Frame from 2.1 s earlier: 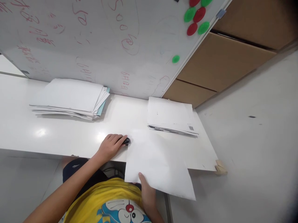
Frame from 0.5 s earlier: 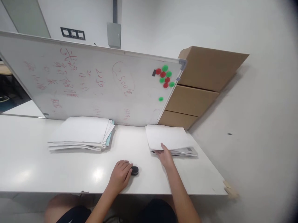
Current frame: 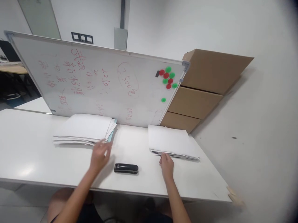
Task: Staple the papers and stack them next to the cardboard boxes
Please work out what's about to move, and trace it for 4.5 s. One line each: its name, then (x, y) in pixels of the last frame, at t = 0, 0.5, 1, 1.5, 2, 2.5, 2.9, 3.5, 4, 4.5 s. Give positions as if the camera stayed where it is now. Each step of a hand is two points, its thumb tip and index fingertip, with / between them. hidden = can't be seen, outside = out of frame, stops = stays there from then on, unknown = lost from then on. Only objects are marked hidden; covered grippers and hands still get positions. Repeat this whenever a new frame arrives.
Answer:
large faintly printed paper set: (84, 127) (86, 125) (147, 163) (166, 176) (173, 180) (173, 179) (172, 180) (178, 182) (169, 186) (177, 192)
left hand: (110, 147)/(112, 143) (98, 134)/(97, 133) (131, 150)/(140, 152) (107, 130)/(105, 125) (124, 148)/(126, 144) (171, 200)/(173, 190) (144, 194)/(159, 191) (146, 203)/(164, 196) (142, 181)/(141, 169) (146, 179)/(147, 169)

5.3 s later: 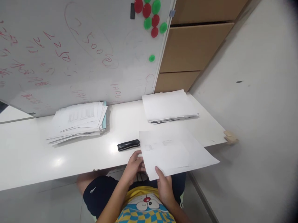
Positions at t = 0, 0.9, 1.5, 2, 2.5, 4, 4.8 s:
large faintly printed paper set: (175, 152) (169, 152) (163, 151) (164, 151) (198, 129) (167, 106) (167, 106)
small printed text paper set: (81, 114) (81, 114) (81, 114) (81, 114) (81, 114) (81, 114) (136, 126)
left hand: (144, 156)/(144, 153) (132, 145)/(134, 138) (132, 146)/(134, 139) (132, 146)/(134, 139) (131, 148)/(133, 139) (101, 131)/(95, 122) (126, 132)/(133, 128)
right hand: (156, 166)/(162, 158) (150, 163)/(154, 156) (144, 162)/(148, 154) (151, 160)/(155, 154) (166, 131)/(163, 128) (153, 134)/(154, 139) (152, 130)/(144, 129)

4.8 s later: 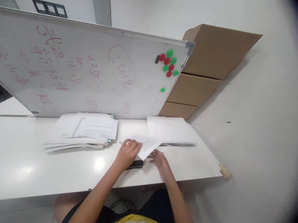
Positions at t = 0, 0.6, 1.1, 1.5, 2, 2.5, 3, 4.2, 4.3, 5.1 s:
black stapler: (135, 165) (135, 165) (135, 165) (135, 165) (135, 165) (140, 162) (138, 165) (138, 166) (139, 166) (133, 173)
small printed text paper set: (143, 144) (158, 157) (159, 156) (185, 163) (190, 170) (168, 172) (167, 177) (163, 174) (163, 173) (174, 133)
bordered certificate paper set: (78, 128) (78, 128) (78, 128) (78, 128) (78, 128) (78, 128) (78, 128) (78, 128) (78, 128) (95, 135)
left hand: (135, 149)/(142, 146) (108, 143)/(108, 136) (158, 176)/(167, 164) (169, 175)/(165, 156) (168, 169)/(170, 165) (142, 169)/(143, 154) (134, 167)/(140, 159) (131, 168)/(142, 162) (131, 168)/(141, 161) (99, 147)/(103, 142)
right hand: (162, 151)/(151, 149) (165, 161)/(166, 156) (172, 164)/(169, 156) (195, 170)/(191, 163) (197, 173)/(193, 169) (182, 178)/(178, 173) (182, 180)/(178, 173) (175, 175)/(171, 168) (176, 173)/(171, 167) (182, 156)/(184, 149)

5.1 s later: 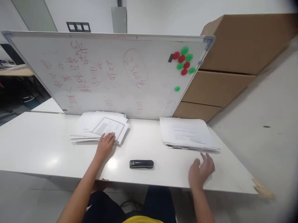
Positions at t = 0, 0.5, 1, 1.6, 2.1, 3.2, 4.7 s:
black stapler: (142, 164) (142, 164) (142, 164) (142, 164) (142, 164) (148, 162) (148, 161)
bordered certificate paper set: (109, 129) (143, 155) (166, 173) (181, 167) (182, 167) (178, 179) (177, 179)
left hand: (113, 140)/(117, 136) (150, 164)/(151, 163) (157, 186)/(165, 180) (147, 183)/(147, 167) (155, 174)/(157, 167) (147, 163)/(146, 158) (148, 165)/(148, 158)
right hand: (198, 158)/(202, 151) (165, 154)/(160, 148) (184, 175)/(180, 168) (193, 171)/(193, 164) (194, 177)/(197, 172) (193, 180)/(190, 175) (193, 177)/(189, 172)

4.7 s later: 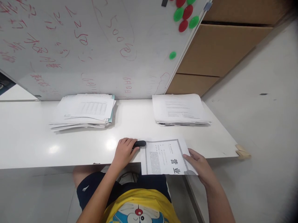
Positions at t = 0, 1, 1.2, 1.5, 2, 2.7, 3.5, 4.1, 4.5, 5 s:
black stapler: (137, 144) (130, 146) (130, 146) (130, 146) (130, 146) (130, 146) (130, 146) (130, 146) (137, 143) (138, 144)
bordered certificate paper set: (166, 157) (197, 121) (182, 107) stops
printed table paper set: (92, 108) (92, 108) (92, 108) (94, 112) (123, 129) (128, 127) (186, 144) (172, 151) (167, 155) (167, 158)
left hand: (138, 147)/(138, 140) (119, 140)/(123, 135) (102, 129)/(103, 122) (96, 122)/(97, 117) (117, 138)/(126, 135) (117, 132)/(120, 132) (158, 144)/(150, 122) (148, 146)/(152, 138) (138, 146)/(138, 140) (138, 146)/(138, 140)
right hand: (182, 153)/(178, 148) (211, 125)/(208, 122) (195, 109)/(195, 105) (195, 106)/(202, 101) (134, 125)/(132, 122) (147, 122)/(147, 119) (195, 142)/(191, 138) (191, 154)/(185, 150) (185, 159)/(179, 155) (186, 161)/(180, 157)

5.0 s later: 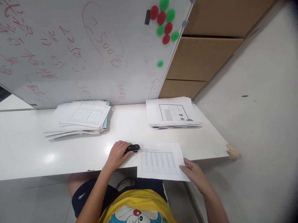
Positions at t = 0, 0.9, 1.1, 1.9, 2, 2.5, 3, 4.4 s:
black stapler: (131, 149) (132, 148) (132, 148) (133, 147) (130, 147) (125, 151) (130, 148) (126, 150)
printed table paper set: (161, 162) (162, 158) (161, 159) (155, 159) (155, 158) (153, 158) (181, 125) (167, 113)
printed worksheet paper set: (88, 114) (88, 114) (88, 114) (88, 114) (88, 114) (88, 114) (88, 114) (152, 136)
left hand: (132, 151)/(132, 145) (132, 151)/(134, 144) (132, 151)/(134, 144) (134, 150)/(136, 142) (138, 150)/(140, 141) (139, 148)/(142, 141) (124, 151)/(127, 142) (99, 122)/(94, 115)
right hand: (178, 164)/(174, 160) (181, 160)/(178, 155) (180, 160)/(176, 155) (173, 159)/(169, 154) (172, 158)/(168, 154) (168, 155)/(163, 151) (197, 130)/(194, 126) (161, 141)/(159, 135)

